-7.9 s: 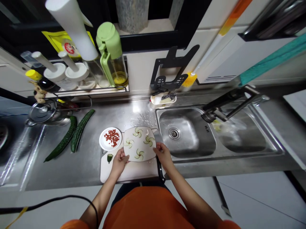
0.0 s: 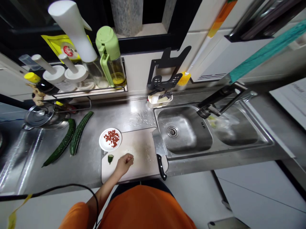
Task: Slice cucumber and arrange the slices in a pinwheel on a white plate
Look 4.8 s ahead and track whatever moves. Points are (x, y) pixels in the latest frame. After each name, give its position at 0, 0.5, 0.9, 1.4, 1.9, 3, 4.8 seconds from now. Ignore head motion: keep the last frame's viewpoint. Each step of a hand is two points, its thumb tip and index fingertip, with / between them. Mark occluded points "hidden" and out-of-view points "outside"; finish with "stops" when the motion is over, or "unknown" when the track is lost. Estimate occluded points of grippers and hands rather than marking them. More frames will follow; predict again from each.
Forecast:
empty white squarish plate: hidden hidden (197, 163) (138, 119) stops
black-handled kitchen knife: (159, 155) (159, 155) (159, 155) (159, 155) (159, 155) (159, 155) (150, 154)
short cucumber end piece: (110, 158) (110, 158) (110, 158) (110, 158) (110, 158) (110, 159) (139, 155)
left hand: (133, 159)/(133, 159) (132, 160)/(133, 159) (133, 160)/(134, 159) (132, 159)/(133, 159) (132, 159)/(133, 158) (112, 160)/(108, 158) (139, 158)/(140, 152)

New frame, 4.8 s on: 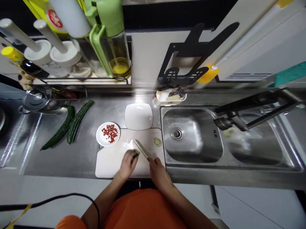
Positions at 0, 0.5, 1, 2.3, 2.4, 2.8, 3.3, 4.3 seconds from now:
black-handled kitchen knife: (147, 156) (144, 157) (143, 158) (142, 165) (142, 166) (141, 164) (141, 164) (140, 162)
left hand: (135, 158)/(136, 153) (135, 158)/(137, 154) (133, 159)/(134, 154) (132, 159)/(133, 157) stops
right hand: (152, 165)/(148, 159) (152, 164)/(145, 159) (152, 168)/(143, 159) (152, 177)/(143, 166) (152, 176)/(143, 166) (151, 175)/(143, 167) (150, 174)/(143, 166) (147, 171)/(141, 165)

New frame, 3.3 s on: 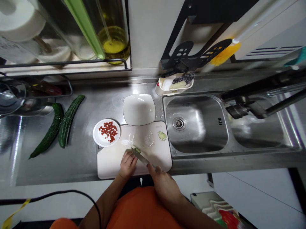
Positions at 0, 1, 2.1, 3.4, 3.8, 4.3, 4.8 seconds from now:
black-handled kitchen knife: (147, 163) (145, 160) (143, 156) (147, 163) stops
right hand: (158, 173)/(149, 165) (154, 170)/(147, 163) (150, 164)/(145, 159) (159, 173)/(149, 164) stops

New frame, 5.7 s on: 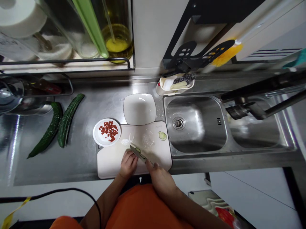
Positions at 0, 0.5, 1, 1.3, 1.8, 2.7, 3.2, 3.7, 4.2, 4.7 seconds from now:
black-handled kitchen knife: (145, 159) (144, 157) (142, 156) (142, 154) (146, 155) (154, 158) (150, 163) stops
overlapping thin cucumber slices: (142, 155) (141, 153) (140, 151) (140, 149) (144, 149) (146, 148) (147, 145) stops
right hand: (155, 169)/(147, 162) (154, 167)/(145, 160) (151, 163)/(144, 157) (149, 161)/(143, 156) (157, 165)/(147, 156) (166, 171)/(157, 161) (160, 173)/(151, 164) (161, 174)/(152, 166) (161, 174)/(152, 166) (159, 172)/(151, 167)

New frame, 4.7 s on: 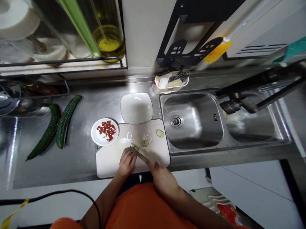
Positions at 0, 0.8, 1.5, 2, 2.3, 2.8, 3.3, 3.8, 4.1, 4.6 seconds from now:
black-handled kitchen knife: (147, 161) (145, 158) (142, 155) (141, 153) (145, 155) (148, 162) (147, 162) (147, 161) (146, 159) (145, 158)
right hand: (157, 168)/(149, 164) (154, 165)/(147, 161) (150, 160)/(144, 157) (148, 158)/(143, 155) (155, 163)/(148, 159) (159, 170)/(150, 165) (158, 170)/(149, 165) (156, 168)/(149, 164) (155, 166)/(148, 164) (153, 165)/(146, 162)

